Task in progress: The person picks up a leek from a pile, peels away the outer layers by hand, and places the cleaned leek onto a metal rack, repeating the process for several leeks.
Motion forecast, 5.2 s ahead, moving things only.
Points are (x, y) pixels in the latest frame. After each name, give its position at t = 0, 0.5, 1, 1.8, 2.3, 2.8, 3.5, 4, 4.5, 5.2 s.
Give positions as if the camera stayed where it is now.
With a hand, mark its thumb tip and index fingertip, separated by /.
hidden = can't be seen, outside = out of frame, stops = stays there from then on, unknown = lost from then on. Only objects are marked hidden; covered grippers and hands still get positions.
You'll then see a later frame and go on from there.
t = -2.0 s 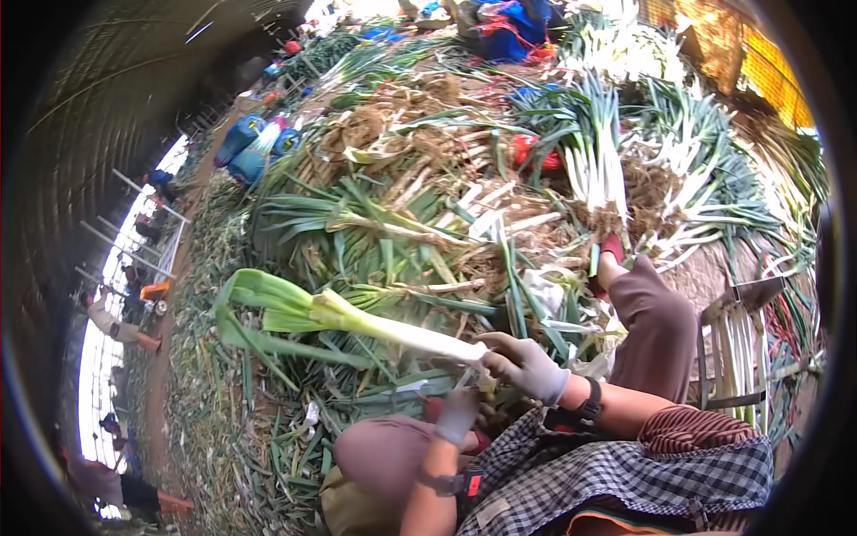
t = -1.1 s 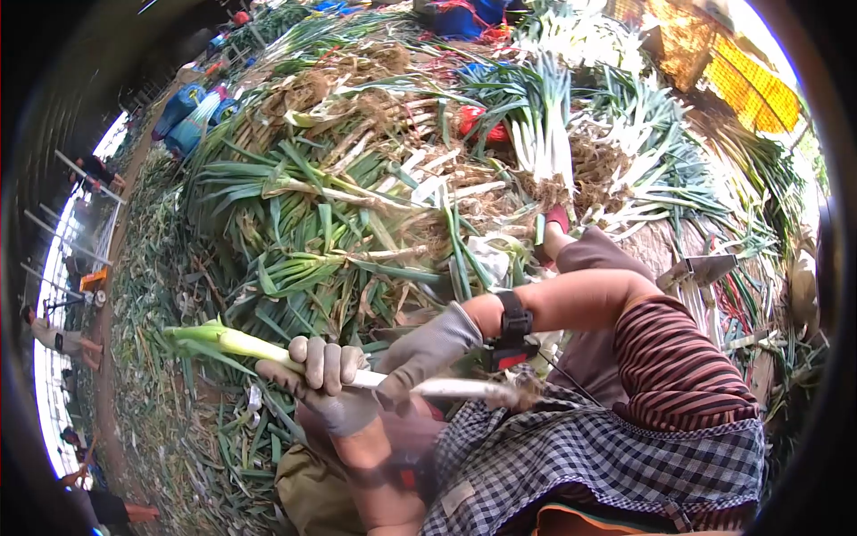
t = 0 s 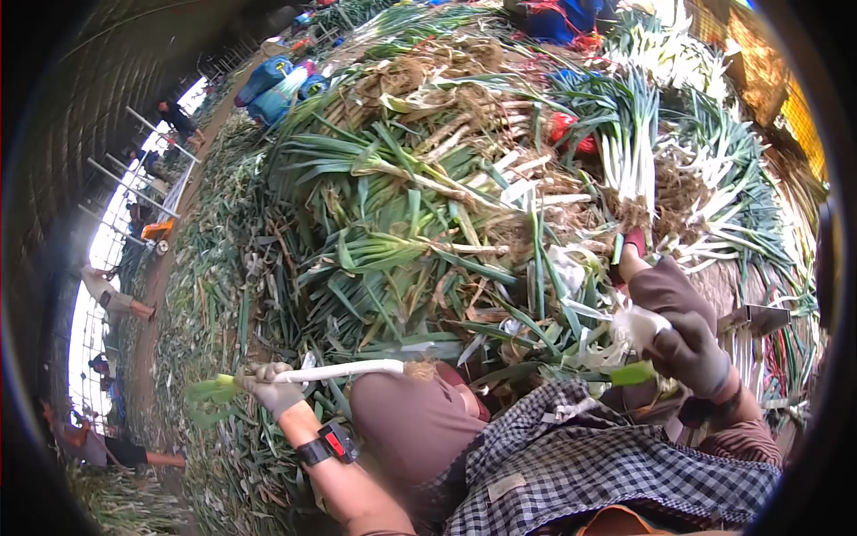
leek with pale green leaves: (315, 374) (375, 312) (732, 166) hidden hidden hidden hidden hidden hidden hidden
large leek with broad leaves: (388, 169) (388, 169) (388, 169) (394, 174) (404, 241) (441, 258) (543, 220) (468, 264) (452, 280) (421, 299)
left hand: (232, 377)/(253, 368) (334, 300)/(377, 294) (412, 260)/(434, 251) (389, 274)/(415, 266) (379, 279)/(388, 279) (452, 266)/(454, 271) (517, 400)/(520, 380) (455, 259)/(478, 241) (470, 280)/(489, 280) (418, 312)/(426, 292)
right hand: (655, 332)/(635, 337) (483, 363)/(477, 315) (720, 165)/(710, 175) (433, 187)/(430, 184) (470, 274)/(480, 269) (529, 337)/(534, 314) (582, 291)/(572, 288) (533, 347)/(521, 348) (528, 343)/(518, 357) (541, 337)/(553, 330)

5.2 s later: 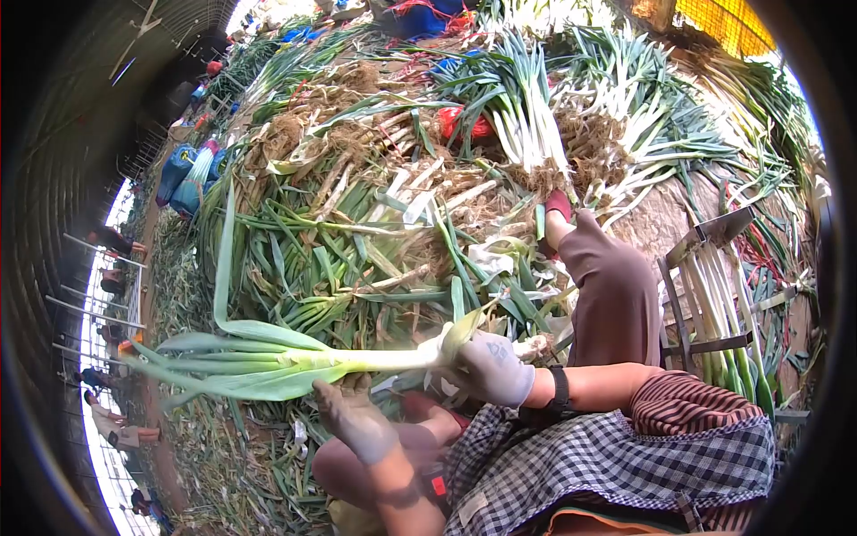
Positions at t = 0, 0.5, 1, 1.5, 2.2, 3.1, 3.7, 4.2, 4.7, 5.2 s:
large leek with broad leaves: (337, 360) (349, 334) (350, 338) (324, 365) (328, 355) (319, 387) (322, 371) (328, 365) (322, 344) (311, 349)
left hand: (315, 387)/(322, 365) (333, 342)/(337, 331) (336, 347)/(347, 334) (346, 349)/(361, 340) (310, 373)/(318, 353) (442, 371)/(448, 377) (335, 390)/(335, 390) (346, 383)/(339, 393) (452, 423)/(442, 421) (327, 379)/(334, 375)
right hand: (440, 371)/(453, 358) (445, 374)/(451, 363) (440, 383)/(446, 378) (436, 377)/(435, 378) (432, 399)/(442, 412) (444, 415)/(447, 444) (425, 414)/(451, 429) (427, 411)/(446, 431) (424, 388)/(439, 405) (433, 393)/(432, 391)

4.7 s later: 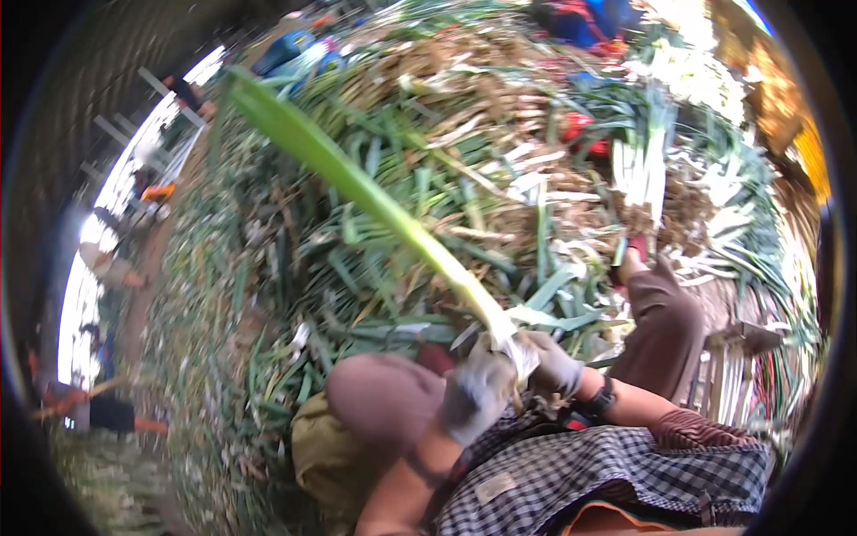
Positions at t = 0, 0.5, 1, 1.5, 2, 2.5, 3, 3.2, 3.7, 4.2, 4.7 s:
large leek with broad leaves: (428, 248) (418, 247) (438, 258) (449, 250) (447, 236) (431, 243) (414, 241) (421, 247) (414, 249) (400, 284) (377, 333)
left hand: (517, 381)/(512, 374) (429, 282)/(433, 282) (476, 300)/(476, 291) (520, 318)/(508, 316) (530, 337)/(517, 343) (467, 292)/(471, 291) (470, 301)/(474, 300) (477, 298)/(482, 298) (470, 307)/(481, 292) (453, 302)/(472, 313) (506, 331)/(500, 332)
right hand: (515, 333)/(510, 359) (512, 344)/(505, 343) (515, 344)/(511, 338) (523, 339)/(521, 330) (555, 329)/(536, 320) (542, 332)/(532, 323) (529, 330)/(513, 339) (531, 332)/(512, 344) (528, 340)/(505, 356) (524, 349)/(512, 366) (525, 362)/(520, 375)

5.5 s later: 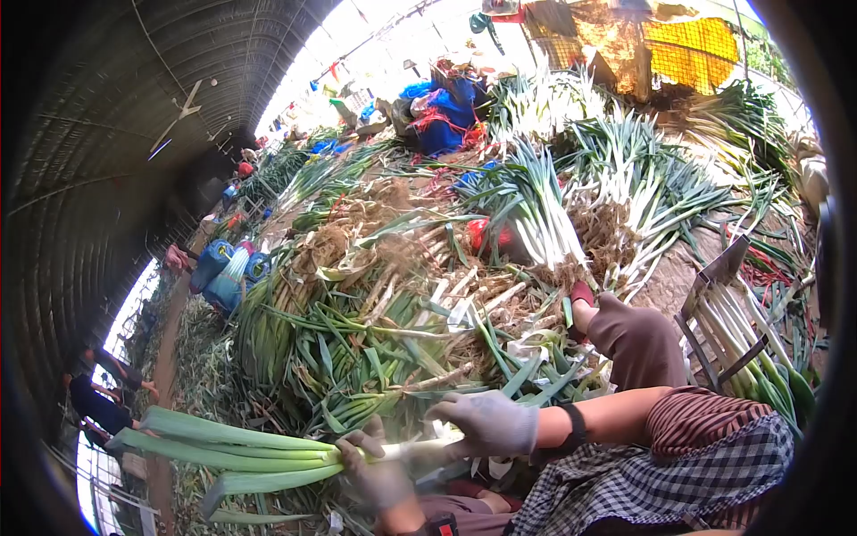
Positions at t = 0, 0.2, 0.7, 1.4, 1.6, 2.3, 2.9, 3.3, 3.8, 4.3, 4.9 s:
large leek with broad leaves: (355, 457) (343, 461) (338, 466) (332, 473) (342, 490) (386, 520) (345, 528) (352, 497) (542, 233) hidden hidden
bunch of loose leek leaves and peelings: hidden hidden hidden hidden hidden hidden hidden hidden hidden (546, 411) (521, 436)
white leek skin: hidden hidden hidden hidden (489, 489) (493, 493) (575, 294) hidden hidden hidden hidden
left hand: (334, 446)/(356, 440) (336, 447)/(355, 439) (319, 457)/(338, 443) (300, 470)/(324, 455) (284, 486)/(308, 481) (305, 524)/(317, 513) outside (265, 530)/(292, 524) (396, 390)/(402, 364) (318, 462)/(322, 455) (427, 532)/(413, 535)
right hand: (444, 451)/(438, 420) (409, 454)/(403, 446) (407, 461)/(408, 453) (413, 479)/(388, 458) (439, 512)/(426, 509) (510, 480)/(516, 498) (567, 368)/(563, 371) (492, 470)/(475, 453) (538, 274)/(539, 284) (549, 265)/(555, 254) (567, 393)/(582, 395)

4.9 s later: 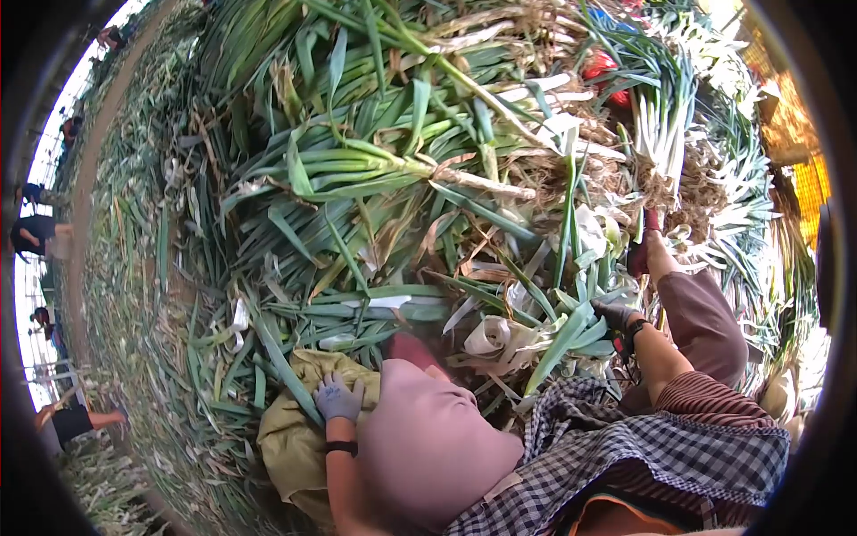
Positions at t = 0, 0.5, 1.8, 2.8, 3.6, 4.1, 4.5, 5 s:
bunch of loose leek leaves and peelings: (542, 328) (489, 293) (438, 280) (387, 289) (217, 306) (235, 315) hidden hidden
left hand: (359, 382)/(337, 376) (396, 362)/(379, 358) (346, 315)/(338, 304) (227, 396)/(220, 386) (249, 364)/(238, 353) (385, 329)/(382, 317) (192, 357)/(174, 347) (414, 338)/(410, 306)
right hand: (589, 305)/(591, 314) (492, 296)/(470, 309) (459, 300)/(462, 297) (418, 322)/(431, 314) (348, 291)/(348, 280) (536, 330)/(537, 320) (561, 293)/(562, 287) (529, 265)/(525, 259)

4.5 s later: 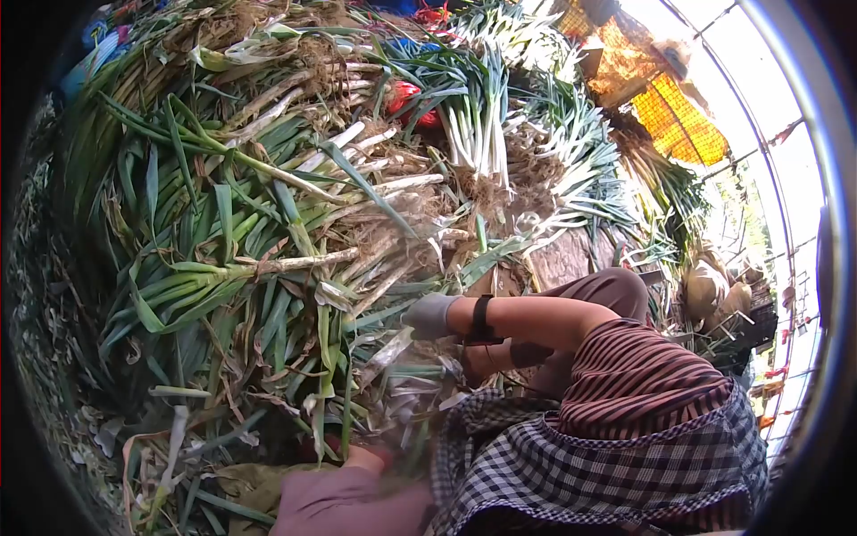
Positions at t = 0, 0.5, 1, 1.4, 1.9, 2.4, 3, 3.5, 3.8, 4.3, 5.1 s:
slender leek: hidden (373, 314) (484, 296) (447, 341) (360, 416) (341, 372) (364, 471) (367, 451) (341, 434) (406, 525) (380, 520)
left hand: (137, 511)/(120, 505) (245, 459)/(239, 429) (269, 464)/(260, 437) (417, 446)/(399, 407) (332, 425)/(326, 412) (447, 430)/(446, 428) (382, 504)/(332, 424) (394, 456)/(374, 412) (442, 412)/(452, 414) outside/(402, 508) outside
right hand: (417, 333)/(417, 327) (381, 318)/(375, 313) (538, 261)/(540, 255) (549, 323)/(554, 306) (479, 416)/(468, 402) (479, 386)/(474, 373) (485, 423)/(460, 406) (489, 417)/(467, 425) (521, 400)/(501, 383) (493, 399)/(470, 395) (429, 439)/(426, 421)

